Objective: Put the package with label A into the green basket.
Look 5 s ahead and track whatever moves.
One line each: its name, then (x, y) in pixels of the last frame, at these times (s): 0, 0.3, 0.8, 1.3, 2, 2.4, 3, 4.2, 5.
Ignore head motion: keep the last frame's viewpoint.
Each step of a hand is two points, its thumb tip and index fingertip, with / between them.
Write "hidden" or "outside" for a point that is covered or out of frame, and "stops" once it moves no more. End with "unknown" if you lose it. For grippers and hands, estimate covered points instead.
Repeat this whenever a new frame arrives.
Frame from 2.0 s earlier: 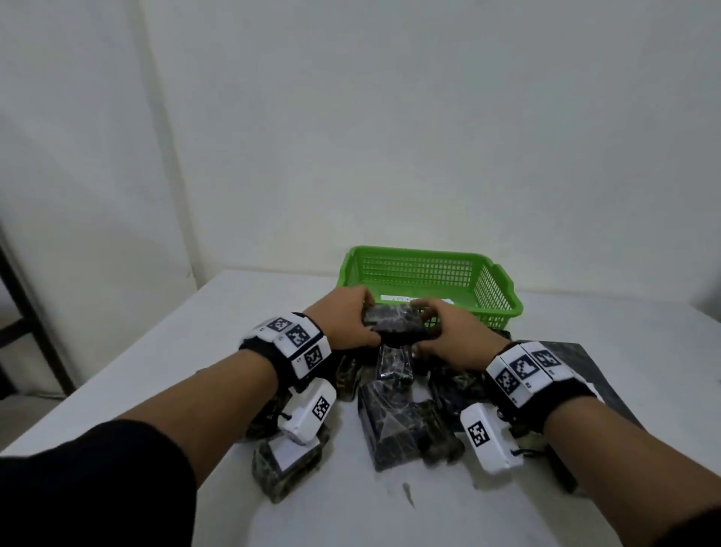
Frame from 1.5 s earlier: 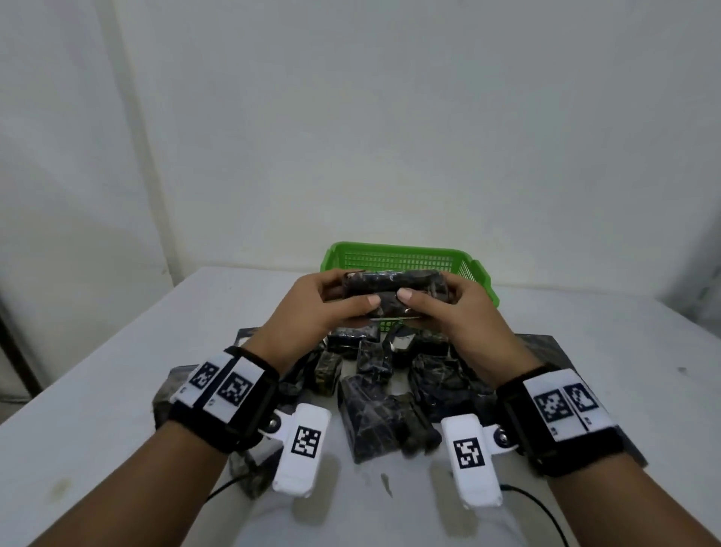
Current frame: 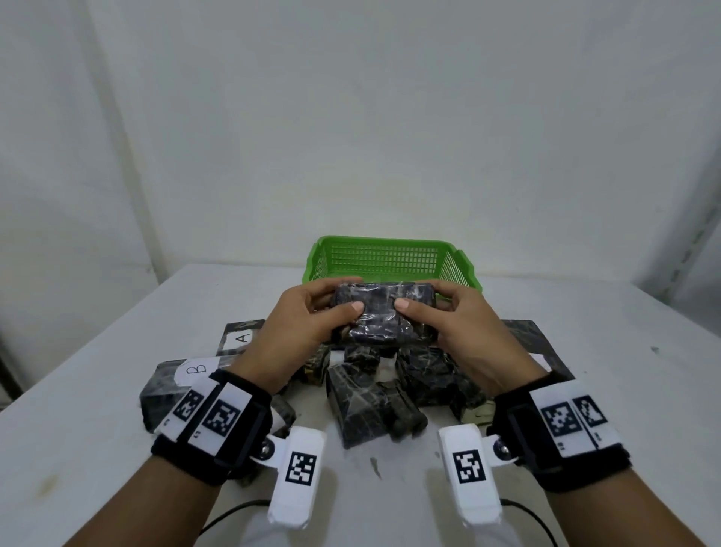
black wrapped package with label A: (383, 312) (382, 307) (380, 296) (383, 310) (386, 317) (389, 320) (392, 301) (380, 302) (394, 305)
left hand: (364, 307)/(364, 281) (365, 306)/(360, 286) (362, 325)/(356, 285) (362, 317)/(363, 294) (365, 339)/(364, 286) (360, 318)/(360, 295) (371, 328)/(362, 294) (381, 327)/(360, 267) (389, 306)/(385, 287)
right hand: (389, 298)/(405, 281) (396, 316)/(408, 287) (412, 290)/(389, 299) (393, 321)/(401, 292) (405, 311)/(398, 306) (395, 314)/(406, 295) (416, 277)/(394, 290) (398, 296)/(383, 306) (397, 305)/(395, 295)

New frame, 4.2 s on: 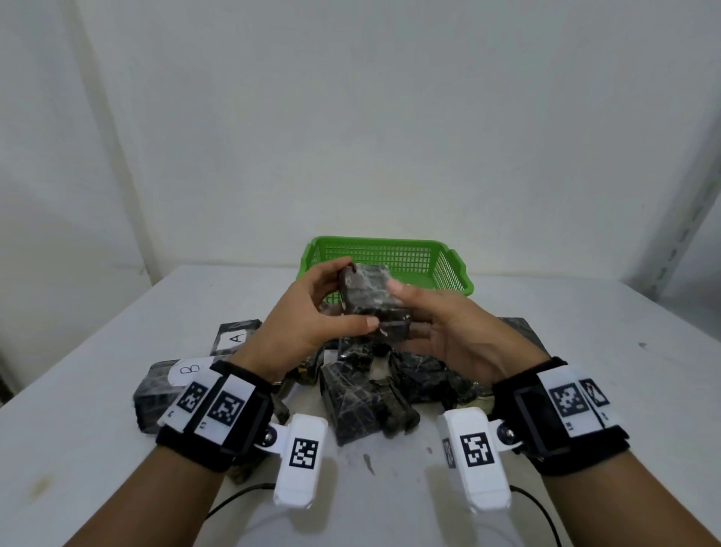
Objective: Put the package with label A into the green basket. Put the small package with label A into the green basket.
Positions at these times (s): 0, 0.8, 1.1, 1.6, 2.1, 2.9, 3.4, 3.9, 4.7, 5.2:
black wrapped package with label A: (372, 300) (387, 302) (387, 304) (385, 292) (391, 274) (350, 230) (338, 251) (341, 260) stops
left hand: (373, 325)/(352, 266) (380, 304)/(377, 286) (376, 317)/(366, 288) (389, 328)/(353, 268) (353, 259)/(360, 267) (323, 233)/(320, 240) (317, 251)/(313, 252) (314, 248)/(314, 255) (326, 181)/(319, 176) (323, 251)/(318, 225)
right hand: (388, 293)/(375, 304) (388, 303)/(387, 294) (389, 309)/(394, 282) (387, 333)/(387, 296) (405, 273)/(399, 275) (361, 230)/(367, 234) (350, 244)/(353, 253) (347, 262)/(359, 264) (340, 209)/(364, 185) (310, 290)/(336, 234)

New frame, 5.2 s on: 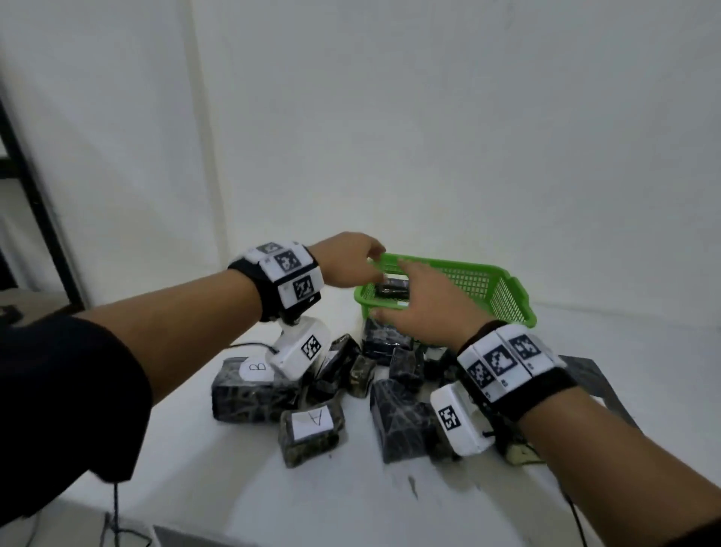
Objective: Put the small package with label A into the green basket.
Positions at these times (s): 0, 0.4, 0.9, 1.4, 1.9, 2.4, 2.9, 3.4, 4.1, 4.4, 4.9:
small wrapped package with label A: (360, 376) (369, 355) (370, 348) (411, 305) (426, 315) (427, 320) (426, 321) (423, 322) (423, 320) (422, 326) (419, 332)
left hand: (386, 272)/(382, 246) (359, 389)/(369, 358) (365, 352)/(366, 337) (412, 332)/(407, 288) (424, 329)/(423, 303) (423, 334)/(423, 310) (423, 344)/(419, 303) (418, 351)/(414, 307) (420, 341)/(418, 305) (414, 344)/(419, 313) (410, 343)/(417, 317)
right hand: (371, 308)/(398, 256) (362, 379)/(374, 357) (356, 366)/(369, 349) (411, 323)/(416, 293) (435, 323)/(436, 297) (434, 332)/(437, 302) (432, 332)/(432, 297) (432, 331)/(428, 316) (422, 337)/(428, 309) (425, 333)/(416, 324) (422, 338)/(415, 320)

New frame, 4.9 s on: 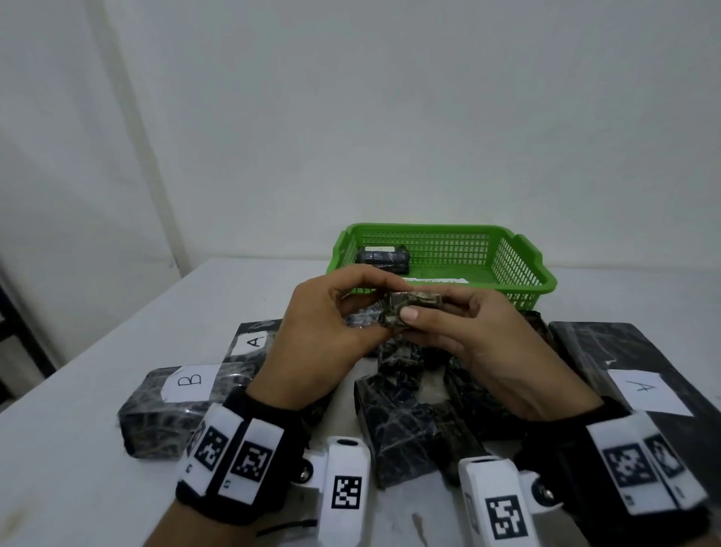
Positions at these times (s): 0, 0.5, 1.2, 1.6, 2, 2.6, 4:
left hand: (398, 326)/(404, 289) (402, 335)/(396, 274) (406, 340)/(399, 281) (398, 320)/(398, 279) (404, 327)/(400, 291) (414, 331)/(400, 271) (401, 339)/(404, 295)
right hand: (414, 317)/(403, 294) (428, 299)/(415, 285) (424, 306)/(414, 294) (432, 292)/(417, 278) (424, 313)/(407, 289) (418, 329)/(415, 272) (419, 312)/(407, 299)

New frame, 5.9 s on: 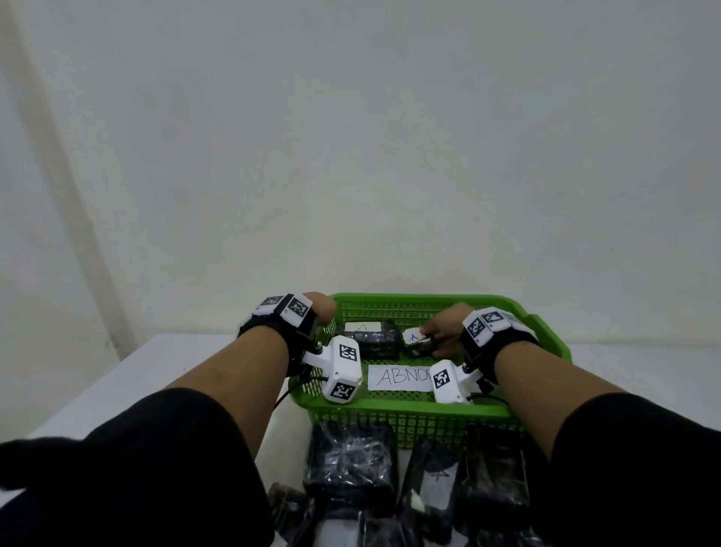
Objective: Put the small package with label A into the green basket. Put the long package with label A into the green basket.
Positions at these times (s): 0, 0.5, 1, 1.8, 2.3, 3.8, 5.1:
long black wrapped package with label A: (287, 513) (287, 513) (287, 513) (287, 513) (298, 514) (407, 389) (434, 383)
right hand: (423, 333)/(429, 328) (418, 339)/(425, 345) (419, 259)/(441, 261) (340, 399)/(388, 301) outside/(280, 453) (487, 461)/(482, 406) (500, 487)/(473, 431)

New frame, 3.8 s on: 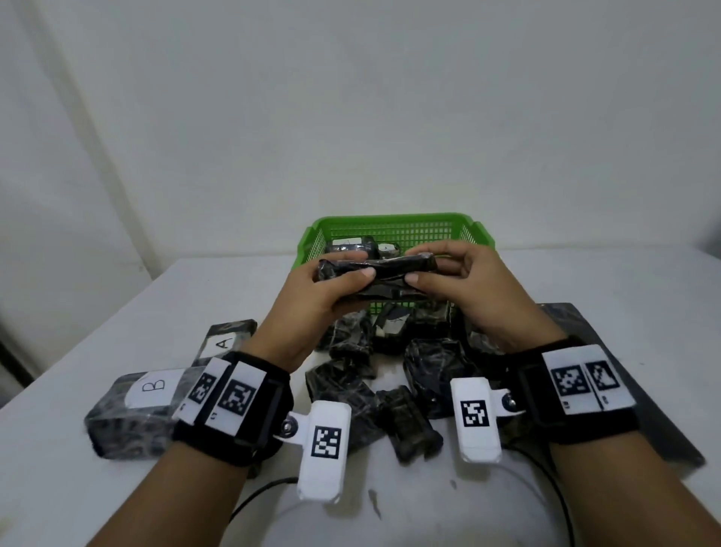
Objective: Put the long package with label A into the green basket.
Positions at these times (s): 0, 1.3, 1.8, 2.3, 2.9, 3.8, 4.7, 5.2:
long black wrapped package with label A: (377, 277) (397, 272) (389, 278) (382, 285) (383, 283) (384, 282) (378, 258) (385, 262)
left hand: (367, 275)/(368, 261) (365, 287)/(370, 282) (352, 281)/(358, 278) (352, 303)/(351, 275) (348, 290)/(351, 269) (366, 294)/(367, 271) (355, 302)/(353, 265) (371, 308)/(364, 262)
right hand: (409, 281)/(408, 255) (412, 290)/(406, 274) (400, 296)/(404, 270) (400, 293)/(398, 268) (397, 307)/(395, 270) (407, 292)/(404, 273) (426, 251)/(397, 254) (406, 290)/(379, 271)

